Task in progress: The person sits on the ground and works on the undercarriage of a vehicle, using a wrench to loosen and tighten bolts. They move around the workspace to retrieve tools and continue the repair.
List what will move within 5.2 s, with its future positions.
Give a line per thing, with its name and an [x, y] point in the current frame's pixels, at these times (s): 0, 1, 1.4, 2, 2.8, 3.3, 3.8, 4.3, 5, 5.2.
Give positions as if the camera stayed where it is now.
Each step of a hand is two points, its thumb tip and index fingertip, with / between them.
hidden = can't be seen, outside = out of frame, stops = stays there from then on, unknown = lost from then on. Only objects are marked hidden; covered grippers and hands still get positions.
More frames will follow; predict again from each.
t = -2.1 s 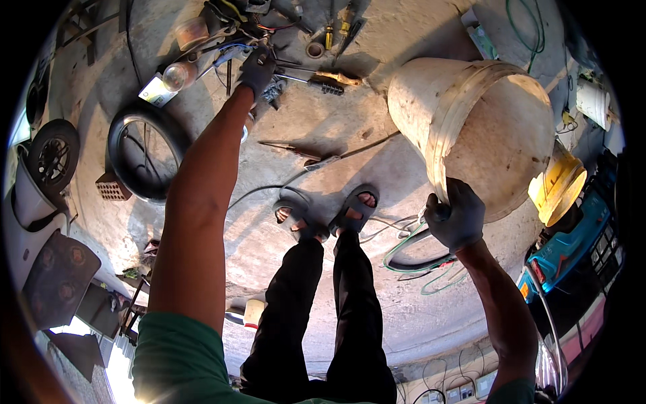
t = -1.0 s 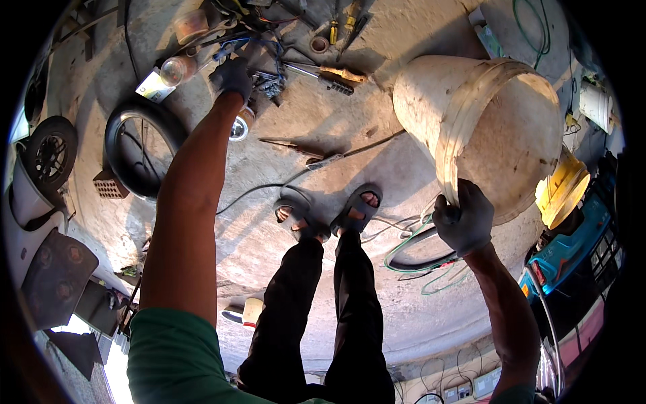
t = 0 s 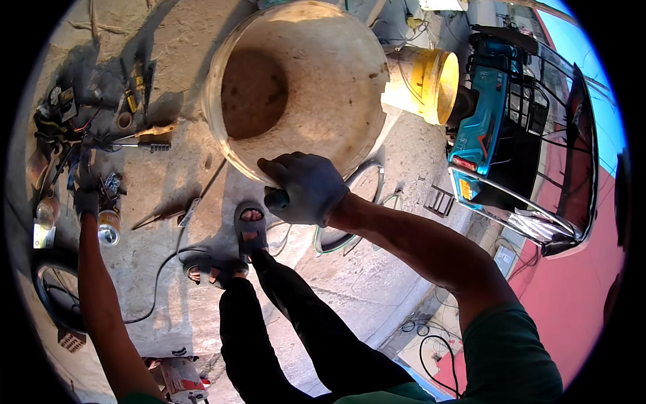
large dirty white plastic bucket: [295, 93] [300, 96] [296, 95] [289, 123] [293, 104] [291, 104] [295, 99] [297, 99] [272, 95] [264, 90]
steel open-ended wrench: [90, 167] [73, 197] [71, 226] [110, 248] [159, 258] [163, 252] [166, 252] [170, 287] [66, 227] [57, 207]
green-handled screwdriver: [277, 199] [257, 194] [247, 192] [260, 185] [282, 186] [284, 189] [284, 190] [280, 191] [256, 63] [257, 64]
left hand: [96, 186]/[90, 186] [80, 209]/[79, 218] [71, 231]/[69, 227] [106, 265]/[110, 259] [168, 290]/[156, 258] [174, 286]/[173, 261] [175, 284]/[174, 260] [181, 312]/[182, 297] [76, 252]/[81, 240] [59, 223]/[66, 211]
right hand: [278, 190]/[268, 164] [258, 198]/[269, 178] [255, 197]/[265, 181] [268, 190]/[270, 174] [278, 184]/[267, 161] [279, 186]/[273, 167] [280, 184]/[270, 164] [279, 190]/[268, 162] [225, 75]/[248, 74] [226, 74]/[251, 75]

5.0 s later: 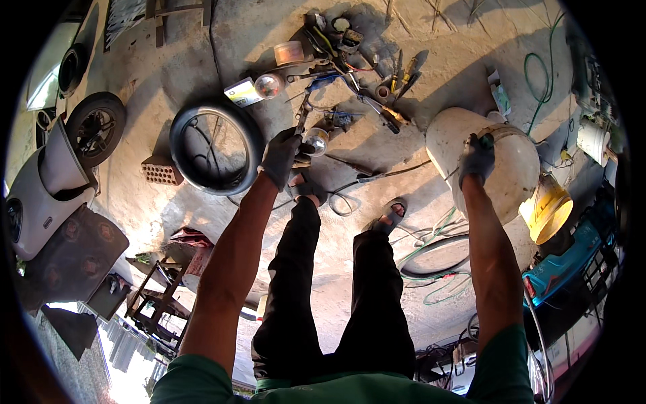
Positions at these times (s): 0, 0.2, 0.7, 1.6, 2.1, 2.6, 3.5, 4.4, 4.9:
steel open-ended wrench: [302, 116] [303, 98] [306, 71] [294, 84] [293, 48] [310, 94] [339, 175] [329, 129] [300, 99]
left hand: [298, 138]/[305, 134] [299, 109]/[306, 107] [309, 75]/[313, 75] [294, 88]/[299, 88] [289, 57]/[296, 56] [305, 99]/[309, 97] [336, 188]/[339, 173] [323, 140]/[329, 133] [297, 115]/[302, 101]

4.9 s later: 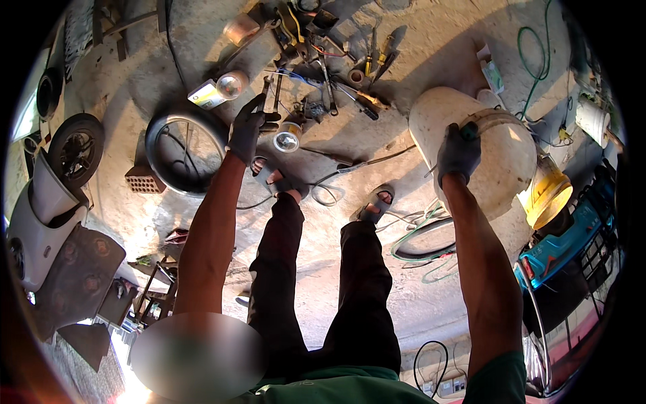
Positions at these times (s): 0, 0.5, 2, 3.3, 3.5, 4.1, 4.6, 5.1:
large dirty white plastic bucket: [472, 149] [472, 150] [430, 159] [444, 162] [444, 162] [444, 162] [444, 162] hidden
steel open-ended wrench: [263, 97] [283, 144] [319, 237] [448, 303] [450, 301] [463, 297] [469, 293] [432, 318]
green-handled screwdriver: [468, 131] [466, 129] [370, 218] [461, 296] [462, 297] [476, 304] [467, 309] [425, 324]
left hand: [261, 115]/[267, 99] [282, 173]/[285, 150] [312, 270]/[319, 251] [442, 314]/[437, 308] [445, 311]/[439, 307] [461, 305]/[452, 302] [465, 302]/[456, 296] [430, 323]/[423, 319]
right hand: [451, 123]/[459, 132] [450, 122]/[458, 128] [371, 218]/[376, 195] [456, 302]/[451, 300] [458, 302]/[451, 301] [477, 306]/[470, 305] [466, 317]/[470, 305] [427, 329]/[427, 320]

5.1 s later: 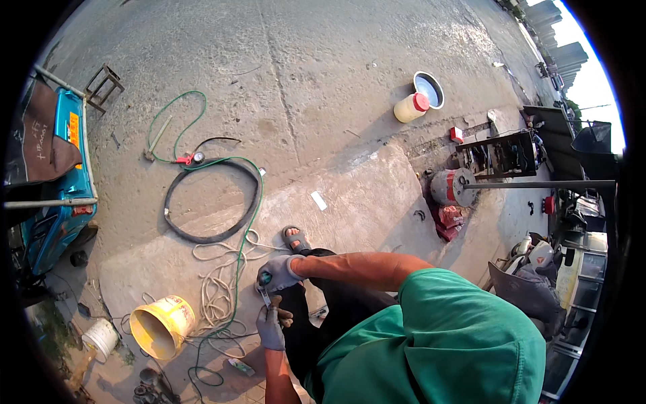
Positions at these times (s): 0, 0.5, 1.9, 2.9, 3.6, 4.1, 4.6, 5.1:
steel open-ended wrench: [265, 298] [284, 271] [333, 225] [347, 208] [335, 218] [332, 215] [321, 234] [284, 239]
green-handled screwdriver: [265, 278] [294, 252] [351, 214] [372, 203] [358, 206] [350, 198] [329, 229] [250, 211]
left hand: [272, 305]/[279, 301] [286, 278]/[292, 278] [332, 234]/[338, 239] [347, 220]/[351, 226] [341, 229]/[344, 234] [338, 230]/[344, 233] [328, 241]/[335, 237] [264, 340]/[270, 336]
right hand: [269, 291]/[266, 284] [294, 261]/[294, 258] [344, 216]/[336, 217] [366, 201]/[351, 198] [351, 210]/[341, 209] [342, 202]/[331, 202] [316, 220]/[311, 226] [246, 225]/[244, 227]

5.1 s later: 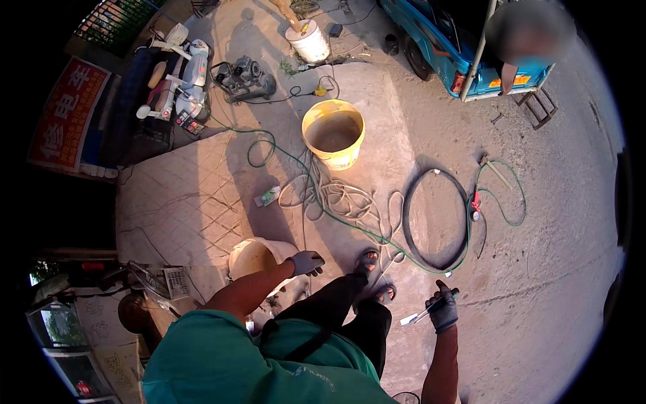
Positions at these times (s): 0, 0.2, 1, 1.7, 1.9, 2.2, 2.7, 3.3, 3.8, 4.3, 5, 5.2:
large dirty white plastic bucket: [260, 263] [260, 263] [260, 263] [260, 263] [260, 263] [260, 263] [264, 264] [265, 263] [271, 260] [271, 259] [277, 261] [279, 262]
steel open-ended wrench: [421, 316] [435, 324] [446, 273] hidden hidden hidden hidden hidden hidden hidden hidden hidden
green-handled screwdriver: [451, 294] [443, 293] [427, 251] hidden hidden hidden [235, 245] [235, 246] [237, 242] [236, 245] [237, 250] [235, 251]
left hand: [323, 263]/[322, 266] [279, 301]/[281, 305] [310, 362]/[314, 361] [292, 338]/[300, 337] [294, 330]/[302, 329] [282, 331]/[292, 330] [260, 297]/[265, 297] [247, 282]/[250, 281] [249, 284]/[248, 286] [258, 282]/[256, 287] [252, 302]/[256, 301] [246, 298]/[248, 296]
right hand: [443, 289]/[438, 282] [433, 299]/[431, 296] [426, 269]/[428, 269] [375, 202]/[379, 199] [323, 164]/[327, 161] [260, 188]/[267, 188] [237, 249]/[234, 246] [238, 248]/[234, 248] [242, 247]/[237, 246] [239, 250]/[235, 247] [237, 253]/[234, 248] [234, 254]/[234, 248]

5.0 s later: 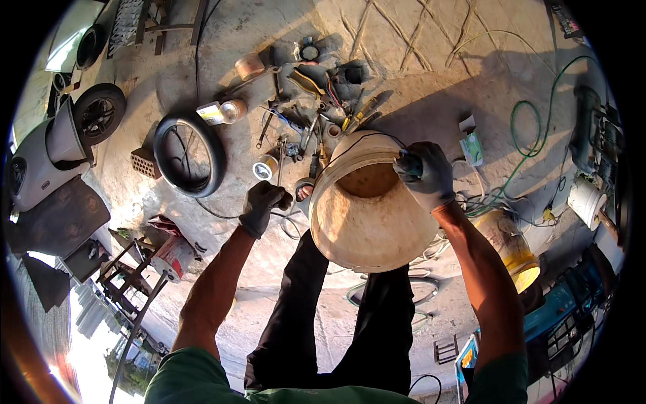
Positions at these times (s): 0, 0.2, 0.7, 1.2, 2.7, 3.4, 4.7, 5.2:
large dirty white plastic bucket: [373, 202] [371, 204] [366, 183] [366, 183] [366, 183] [366, 183] hidden hidden
steel open-ended wrench: hidden hidden hidden hidden [329, 377] [377, 385] hidden [432, 338]
shiny silver open-ended wrench: [281, 167] [302, 208] [436, 321] [444, 339] [397, 387] [422, 388] [458, 342] [474, 336]
green-handled screwdriver: [409, 165] [405, 160] [481, 269] [477, 323] [337, 377] [387, 381] [428, 343] [431, 340]
left hand: [282, 188]/[286, 193] [300, 238]/[306, 244] [421, 364]/[426, 341] [421, 350]/[417, 347] [394, 389]/[391, 386] [418, 391]/[418, 386] [456, 344]/[456, 340] [472, 336]/[473, 334]
right hand: [400, 161]/[411, 152] [399, 160]/[411, 153] [468, 283]/[454, 277] [469, 332]/[462, 325] [342, 376]/[343, 373] [390, 381]/[391, 377] [426, 345]/[426, 344] [429, 341]/[432, 342]

